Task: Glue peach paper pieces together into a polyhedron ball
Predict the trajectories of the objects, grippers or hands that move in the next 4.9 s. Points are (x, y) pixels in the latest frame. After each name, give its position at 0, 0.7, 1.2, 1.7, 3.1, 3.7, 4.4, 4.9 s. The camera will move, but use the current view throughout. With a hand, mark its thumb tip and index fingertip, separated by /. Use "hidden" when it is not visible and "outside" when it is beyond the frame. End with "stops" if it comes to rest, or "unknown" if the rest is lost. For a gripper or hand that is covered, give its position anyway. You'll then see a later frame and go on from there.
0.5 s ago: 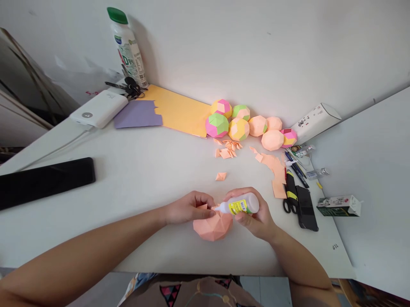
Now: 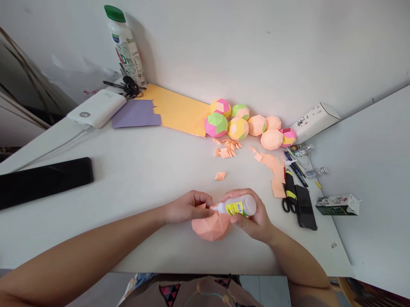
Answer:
white glue bottle with yellow label: (236, 206) (236, 207) (236, 206) (238, 206) (241, 204) (248, 196) (243, 186) (241, 197)
partly built peach paper polyhedron: (211, 225) (211, 225) (211, 225) (211, 225) (213, 223) (215, 223) (216, 206) (218, 211)
left hand: (214, 213)/(212, 216) (213, 212)/(212, 215) (213, 213)/(212, 215) (214, 212)/(212, 215) (215, 213)/(211, 216) (214, 212)/(218, 213) (214, 210)/(215, 200) (214, 213)/(220, 209)
right hand: (232, 220)/(232, 199) (232, 219)/(232, 199) (232, 220)/(232, 200) (233, 218)/(234, 199) (237, 218)/(238, 197) (249, 197)/(244, 188) (254, 171)/(241, 180) (246, 179)/(235, 193)

